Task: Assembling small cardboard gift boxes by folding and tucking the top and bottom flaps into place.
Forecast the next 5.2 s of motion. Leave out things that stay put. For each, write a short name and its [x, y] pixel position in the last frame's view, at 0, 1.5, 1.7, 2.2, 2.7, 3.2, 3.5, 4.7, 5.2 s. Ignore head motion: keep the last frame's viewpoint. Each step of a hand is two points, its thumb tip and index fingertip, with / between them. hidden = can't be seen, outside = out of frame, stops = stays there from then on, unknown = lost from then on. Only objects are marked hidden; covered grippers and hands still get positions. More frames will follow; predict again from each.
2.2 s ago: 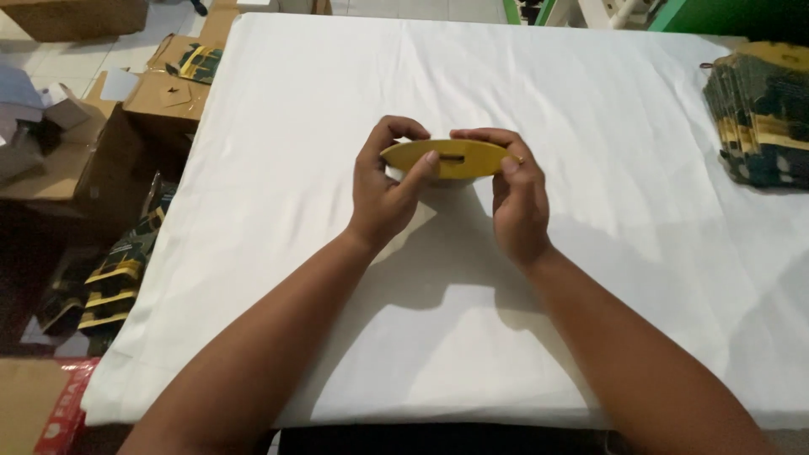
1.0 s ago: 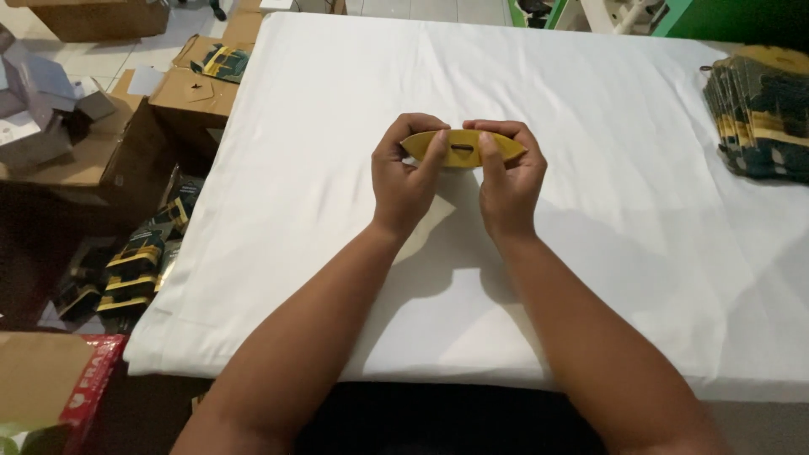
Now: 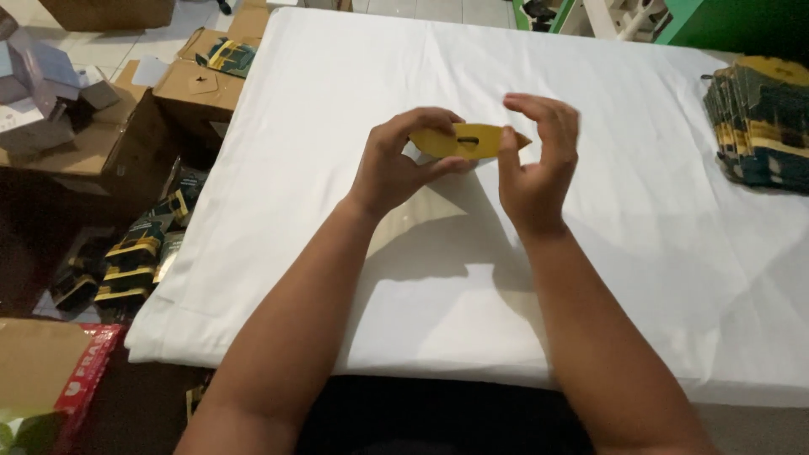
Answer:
green and yellow cardboard gift box: [465, 143] [460, 141] [466, 145] [471, 145] [474, 135] [465, 110] [481, 124] [334, 97] [113, 185]
left hand: [467, 164]/[454, 131] [469, 168]/[453, 123] [467, 174]/[455, 130] [456, 162]/[435, 92] [460, 134]/[431, 82] [494, 171]/[464, 98] [473, 137]/[475, 113] [296, 139]/[264, 105] [75, 180]/[56, 181]
right hand: [506, 127]/[498, 112] [501, 143]/[490, 142] [489, 150]/[499, 154] [501, 155]/[541, 104] [495, 126]/[497, 112] [487, 146]/[497, 96] [506, 124]/[546, 97] [494, 135]/[475, 133] [464, 149]/[436, 168]

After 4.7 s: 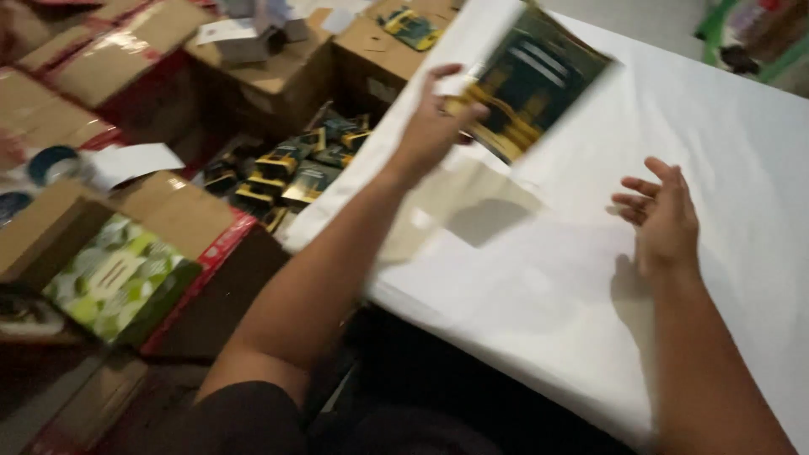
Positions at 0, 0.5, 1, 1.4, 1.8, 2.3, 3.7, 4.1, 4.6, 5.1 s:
green and yellow cardboard gift box: [531, 83] [307, 104] hidden hidden hidden hidden hidden hidden hidden hidden
green and yellow cardboard gift box: outside outside outside outside outside outside [657, 97] [763, 124] [709, 154] [710, 162]
left hand: [479, 111]/[461, 72] [288, 90]/[269, 87] [569, 131]/[567, 94] [605, 212]/[610, 174] [603, 214]/[611, 176] [599, 211]/[607, 175] [613, 134]/[614, 127] [597, 117]/[574, 97] [629, 158]/[638, 144] [646, 187]/[659, 129]
right hand: [676, 171]/[648, 164] [641, 174]/[594, 184] [610, 180]/[595, 178] outside outside outside [668, 182]/[647, 171] [755, 177]/[766, 171] [697, 176]/[690, 175] [678, 192]/[701, 157]

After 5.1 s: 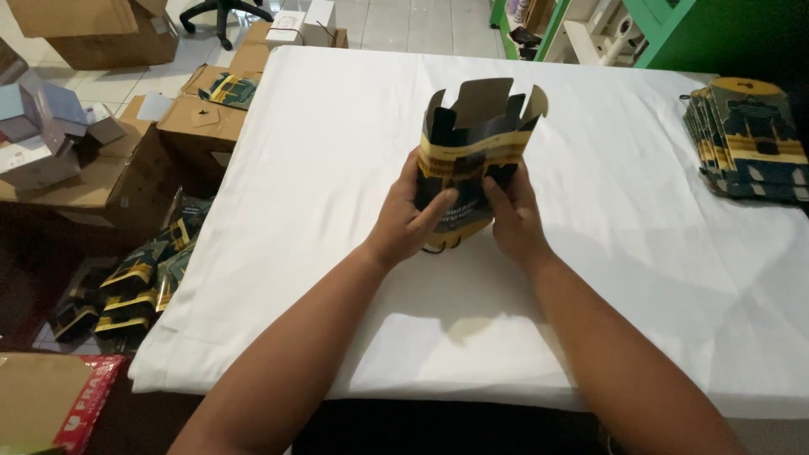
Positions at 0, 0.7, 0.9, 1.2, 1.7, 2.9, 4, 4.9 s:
green and yellow cardboard gift box: [473, 164] [464, 171] [467, 160] [472, 161] [474, 176] [453, 202] [449, 198] [465, 198]
left hand: [455, 190]/[444, 139] [456, 214]/[449, 132] [463, 201]/[417, 119] [475, 213]/[438, 131] [457, 197]/[441, 140] [422, 193]/[435, 181] [464, 248]/[469, 176] [465, 232]/[460, 214]
right hand: [488, 180]/[492, 146] [465, 190]/[484, 135] [482, 186]/[509, 135] [492, 177]/[557, 126] [494, 180]/[508, 142] [478, 200]/[475, 178] [446, 236]/[511, 202] [471, 225]/[474, 205]

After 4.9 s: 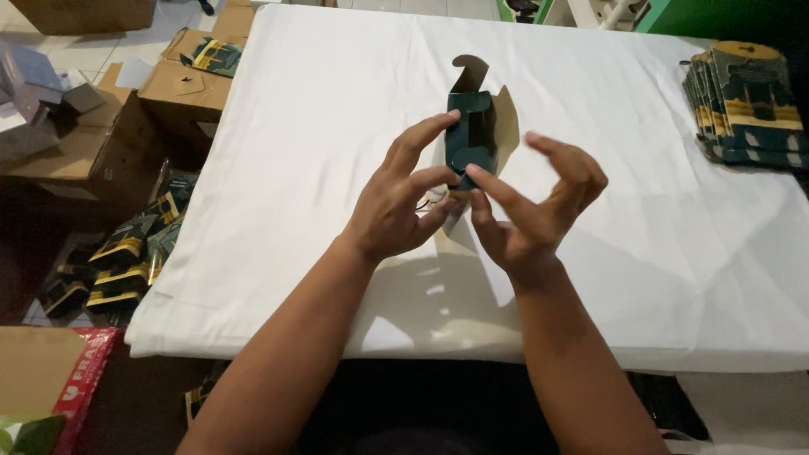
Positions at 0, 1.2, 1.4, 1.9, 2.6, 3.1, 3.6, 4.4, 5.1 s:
left hand: [465, 195]/[461, 176] [439, 181]/[409, 142] [454, 199]/[438, 181] [462, 210]/[467, 190] [455, 200]/[447, 164] [455, 200]/[443, 163] [454, 201]/[444, 175] [432, 172]/[442, 152] [454, 188]/[457, 155]
right hand: [472, 186]/[475, 166] [497, 159]/[492, 144] [478, 171]/[483, 150] [462, 190]/[465, 171] [466, 197]/[470, 174] [465, 197]/[466, 182] [462, 194]/[457, 180] [462, 172]/[489, 157] [475, 173]/[480, 182]

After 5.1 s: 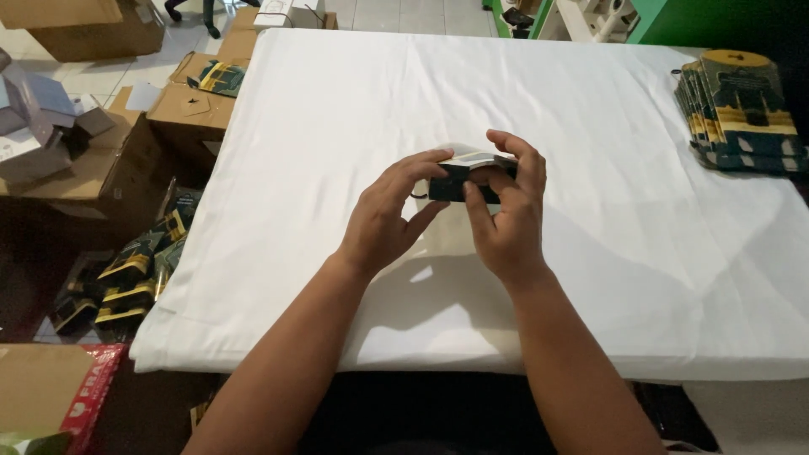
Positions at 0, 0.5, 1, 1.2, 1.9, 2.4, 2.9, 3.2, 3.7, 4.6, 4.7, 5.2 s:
green and yellow cardboard gift box: [463, 174] [461, 173] [440, 174] [442, 175] [416, 170] [441, 166] [438, 171] [441, 194] [452, 207] [449, 184] stops
left hand: [447, 201]/[447, 170] [449, 204]/[448, 176] [436, 195]/[440, 165] [451, 211]/[445, 178] [429, 188]/[425, 185] [406, 171]/[395, 138] [446, 222]/[414, 167] [461, 252]/[441, 183] [459, 263]/[449, 202] [451, 240]/[442, 189] [452, 241]/[443, 189] [456, 247]/[454, 200]
right hand: [467, 186]/[472, 194] [459, 198]/[467, 195] [467, 183]/[468, 163] [468, 181]/[474, 166] [446, 198]/[441, 178] [483, 179]/[487, 149] [468, 220]/[462, 174] [469, 210]/[478, 140] [483, 196]/[494, 153] [463, 185]/[486, 168] [459, 186]/[480, 168] [472, 183]/[485, 170]

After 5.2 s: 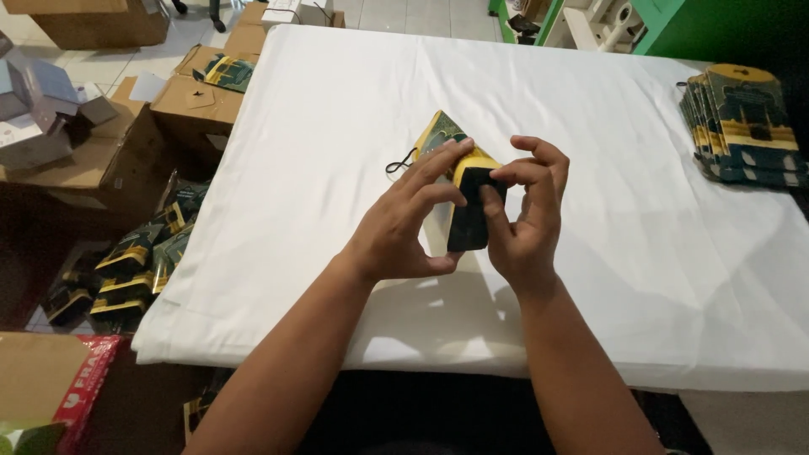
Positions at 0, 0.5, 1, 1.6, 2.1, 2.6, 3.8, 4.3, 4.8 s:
green and yellow cardboard gift box: [463, 185] [456, 171] [463, 166] [461, 159] [447, 134] [476, 123] [455, 179] [457, 182] [447, 183]
left hand: [464, 250]/[467, 203] [457, 212]/[420, 141] [435, 182]/[433, 145] [435, 181]/[437, 159] [412, 170]/[387, 130] [451, 192]/[411, 140] [452, 215]/[432, 156] [454, 223]/[434, 154] [462, 216]/[416, 141]
right hand: [485, 186]/[499, 174] [457, 203]/[508, 143] [479, 188]/[527, 136] [490, 185]/[495, 168] [460, 203]/[463, 212] [497, 166]/[513, 149] [487, 175]/[481, 173] [495, 116]/[497, 112] [486, 187]/[484, 161]

